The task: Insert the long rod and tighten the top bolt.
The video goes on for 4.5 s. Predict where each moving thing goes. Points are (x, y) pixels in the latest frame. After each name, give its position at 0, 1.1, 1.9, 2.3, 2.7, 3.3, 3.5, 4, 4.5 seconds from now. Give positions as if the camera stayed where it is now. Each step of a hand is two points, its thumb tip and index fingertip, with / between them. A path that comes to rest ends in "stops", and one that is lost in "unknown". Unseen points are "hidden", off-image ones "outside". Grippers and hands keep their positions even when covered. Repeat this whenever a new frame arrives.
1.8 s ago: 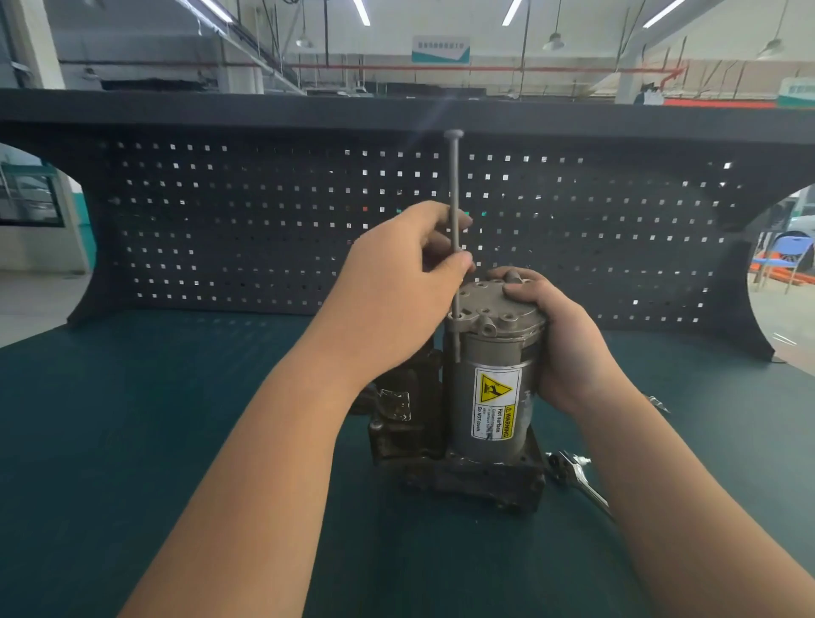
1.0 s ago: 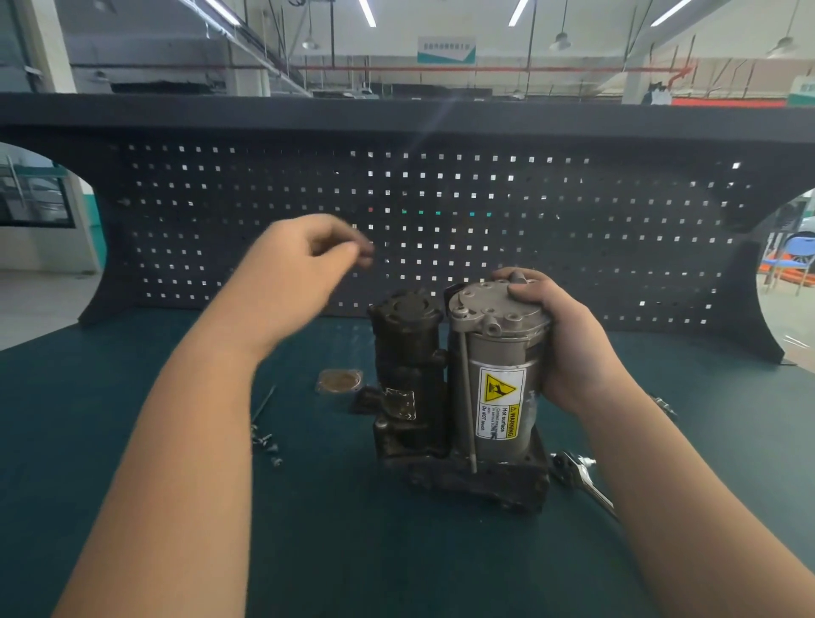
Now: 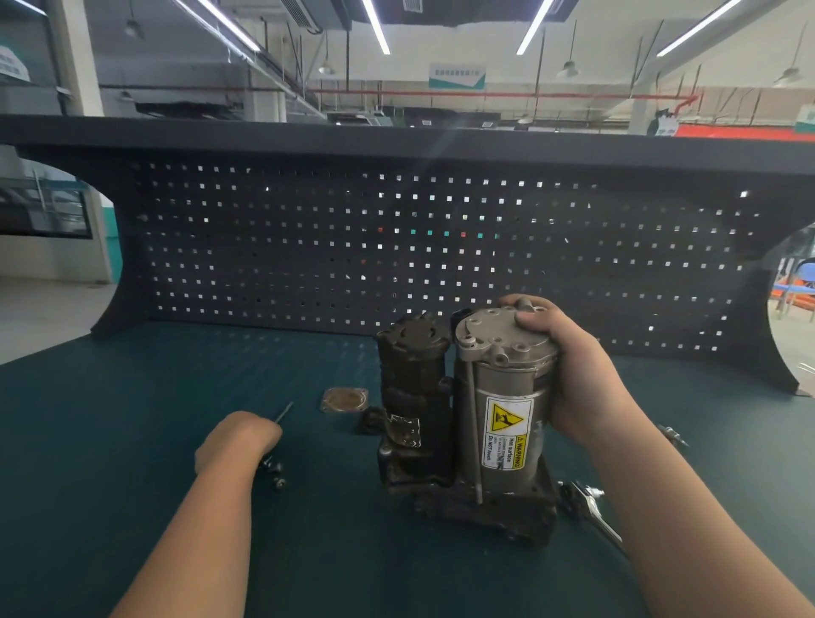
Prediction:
long steel bolt: (276, 420) (463, 259) (685, 233) (660, 244) (599, 217) (561, 310) (559, 310) (552, 357) (540, 379)
metal compressor unit with warning label: (472, 428) (483, 423) (495, 425) stops
left hand: (263, 443)/(258, 455) (471, 258)/(477, 294) (558, 351)/(562, 312) (557, 347)/(560, 319) (561, 347)/(562, 317) (560, 347)/(567, 310) (558, 347)/(567, 319) (521, 378)/(566, 317) (485, 365)/(538, 332)
right hand: (514, 321)/(495, 307) (496, 342)/(519, 289) outside/(798, 185) (739, 164)/(728, 179) (575, 220)/(579, 196) (552, 258)/(547, 258) (543, 264)/(535, 273) (560, 327)/(538, 317) (551, 435)/(544, 434)

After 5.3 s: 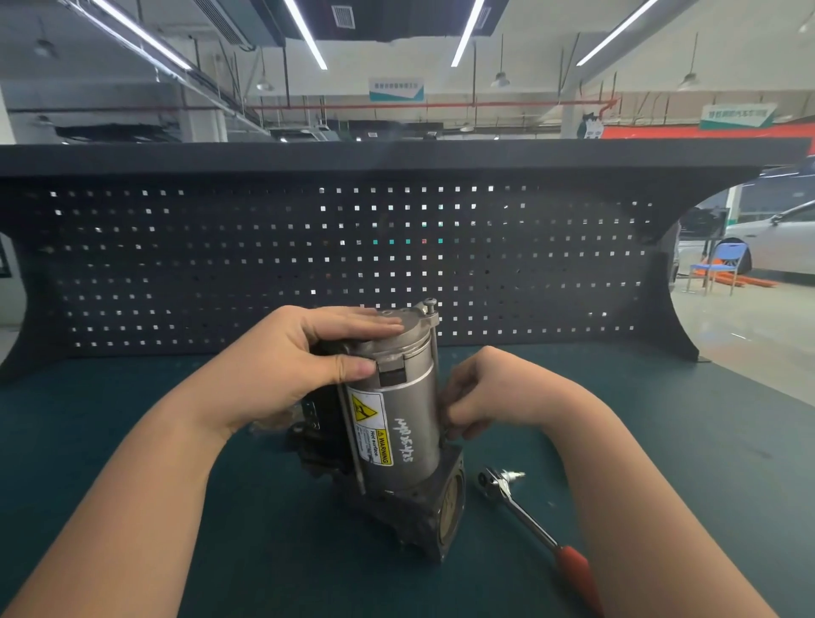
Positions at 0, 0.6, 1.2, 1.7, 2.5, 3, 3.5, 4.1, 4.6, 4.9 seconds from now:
long steel bolt: (350, 429) (350, 429) (364, 426) (354, 414) (353, 416) (386, 414) stops
long steel bolt: (437, 370) (434, 314) hidden hidden hidden hidden hidden hidden hidden hidden
metal compressor unit with warning label: (382, 427) (381, 423) (381, 431) (378, 431) (374, 433) (399, 438) (396, 427) (395, 431) (395, 433) (386, 424)
red-handled ratchet wrench: (550, 542) (550, 542) (550, 542) (550, 542) (550, 542) (550, 543) (554, 286) (540, 286) (535, 285) (531, 287)
left hand: (372, 371)/(403, 333) (415, 383)/(397, 287) (383, 387)/(374, 296) (380, 382)/(375, 323) (399, 380)/(376, 332) (449, 339)/(396, 318) (446, 342)/(412, 281) (446, 340)/(413, 301) (450, 344)/(413, 308) (420, 291)/(414, 336)
right hand: (453, 417)/(442, 419) (458, 282)/(436, 268) (336, 331)/(341, 337) (335, 316)/(344, 320) (327, 335)/(344, 339) (506, 528)/(546, 522) (510, 273)/(518, 276) (461, 264)/(439, 233) (459, 265)/(433, 233) (460, 267)/(434, 242)

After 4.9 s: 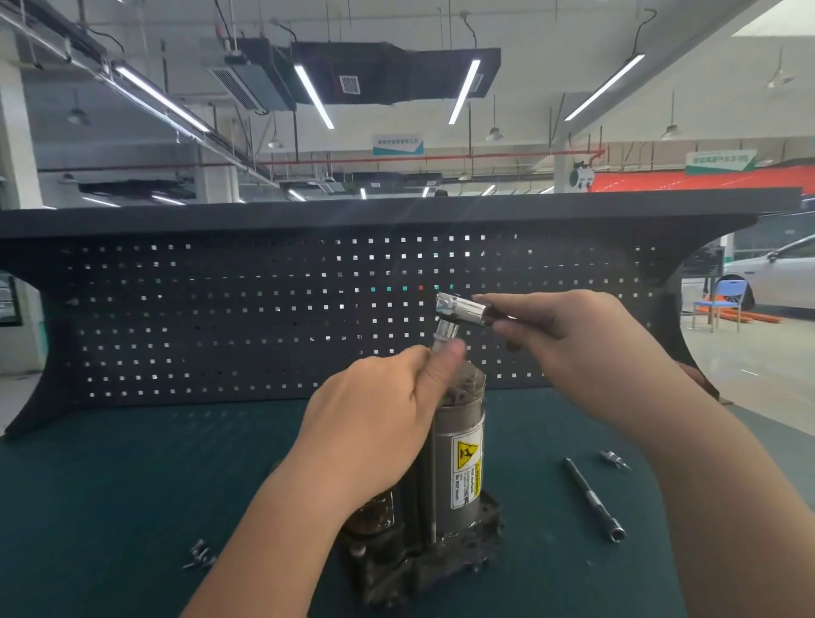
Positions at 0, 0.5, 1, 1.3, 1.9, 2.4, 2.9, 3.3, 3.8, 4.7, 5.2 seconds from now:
red-handled ratchet wrench: (567, 340) (559, 319) (546, 321) (520, 322) (503, 316) (524, 322) (526, 318) (521, 317) (522, 320) (467, 405) (555, 356)
left hand: (463, 347)/(449, 387) (462, 330)/(468, 329) (443, 340)/(450, 324) (431, 328)/(437, 313) (416, 321)/(431, 332) (396, 312)/(431, 334) (392, 341)/(436, 338) (407, 372)/(449, 359) (406, 362)/(441, 361) (432, 348)/(438, 370) (447, 337)/(452, 332)
right hand: (492, 320)/(467, 297) (471, 299)/(437, 276) (465, 302)/(435, 281) (451, 314)/(437, 296) (452, 304)/(441, 329) (490, 300)/(487, 302) (484, 304)/(459, 300) (481, 301)/(459, 303) (487, 302)/(476, 303) (426, 335)/(460, 350) (502, 304)/(505, 272)

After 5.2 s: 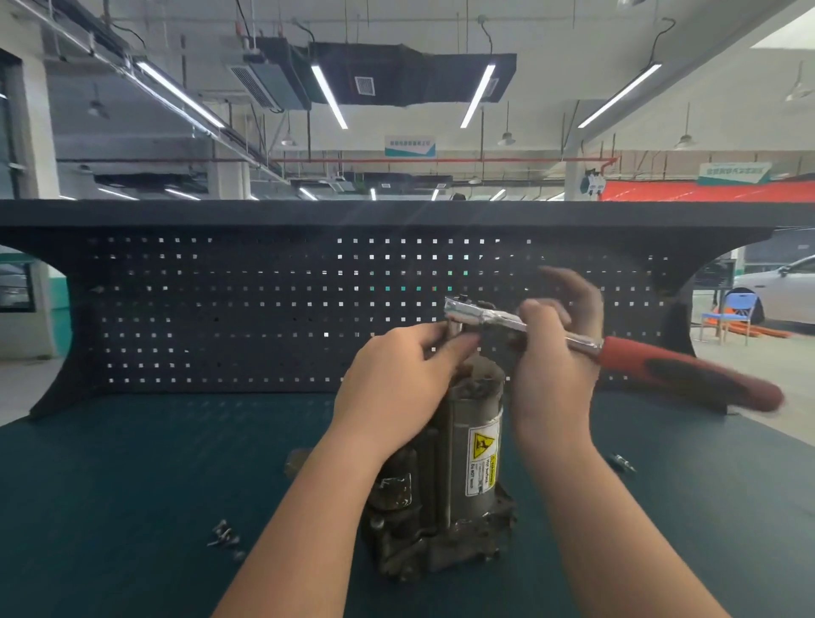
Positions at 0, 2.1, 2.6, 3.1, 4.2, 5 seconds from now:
red-handled ratchet wrench: (596, 348) (594, 321) (407, 363) (448, 347) (589, 358) (601, 343)
right hand: (528, 305)/(533, 274) (506, 268)/(515, 291) (365, 324)/(402, 328) (409, 314)/(409, 320) (504, 299)/(472, 294) (511, 281)/(535, 313)

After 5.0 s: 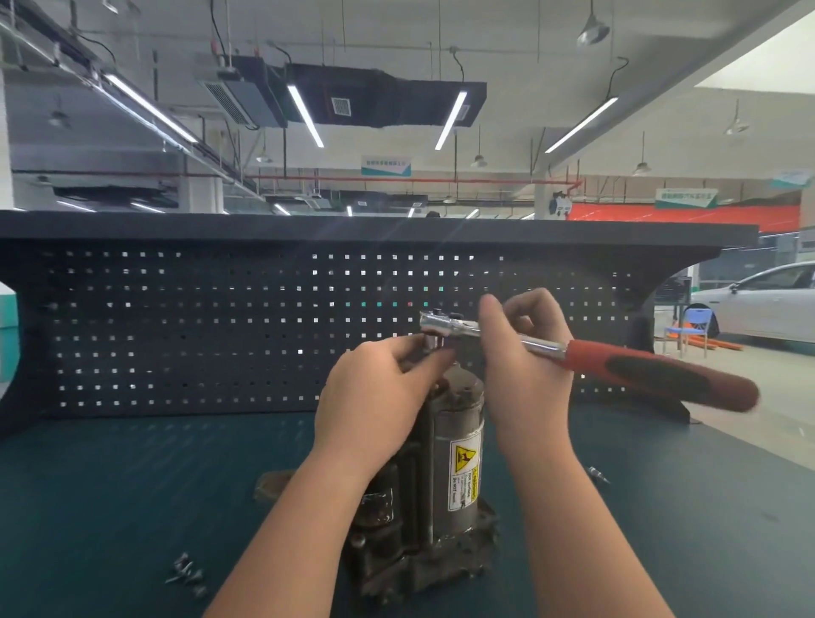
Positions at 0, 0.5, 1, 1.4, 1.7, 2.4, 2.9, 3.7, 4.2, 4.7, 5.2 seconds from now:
red-handled ratchet wrench: (569, 354) (562, 338) (464, 373) (462, 366) (563, 338) (572, 353) (559, 341) (567, 344) (573, 341) (426, 363) (413, 381)
left hand: (461, 345)/(464, 350) (453, 345)/(455, 350) (431, 351)/(433, 375) (434, 369)/(433, 357) (443, 342)/(444, 375) (454, 343)/(456, 358) (442, 343)/(440, 372) (462, 343)/(453, 367) (454, 345)/(444, 382) (440, 369)/(428, 396) (412, 382)/(426, 395)
right hand: (483, 294)/(506, 326) (471, 299)/(486, 313) (412, 293)/(405, 273) (422, 307)/(397, 253) (474, 280)/(475, 259) (498, 298)/(518, 260) (455, 299)/(452, 266) (478, 297)/(499, 260) (481, 292)/(517, 238) (397, 298)/(392, 229) (411, 331)/(382, 290)

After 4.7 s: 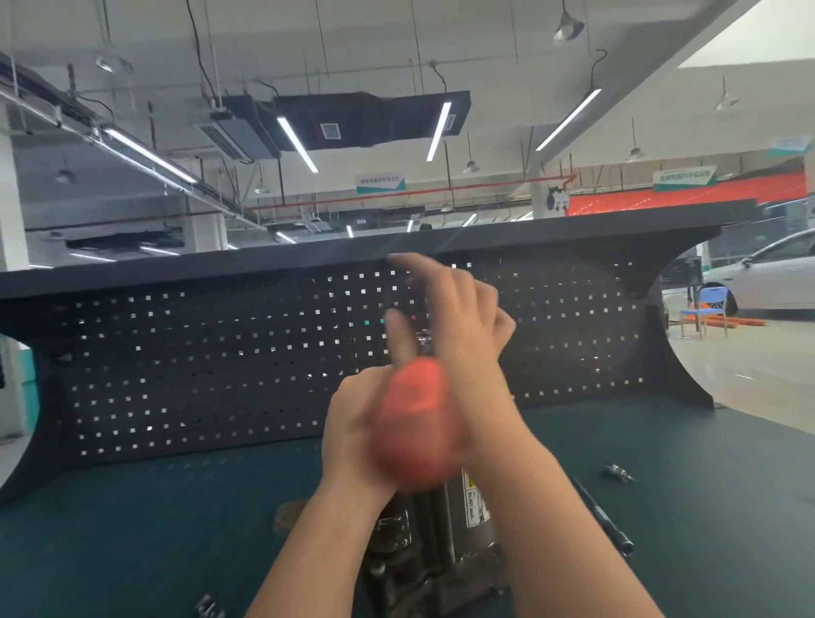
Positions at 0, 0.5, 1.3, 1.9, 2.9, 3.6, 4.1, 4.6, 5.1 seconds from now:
red-handled ratchet wrench: (420, 380) (409, 400) (478, 366) (440, 392) (498, 375) (371, 421) (518, 357) (565, 340) (565, 331)
left hand: (438, 383)/(429, 412) (411, 399)/(427, 411) (419, 347)/(428, 408) (412, 385)/(415, 352) (445, 352)/(461, 395) (355, 406)/(410, 343) (457, 390)/(450, 377) (464, 370)/(458, 382) (445, 352)/(445, 390)
right hand: (384, 318)/(371, 251) (401, 350)/(368, 311) (406, 299)/(404, 308) (389, 324)/(364, 299) (446, 329)/(418, 288) (383, 373)/(342, 328) (459, 330)/(434, 282) (493, 316)/(485, 283) (493, 287)/(496, 261)

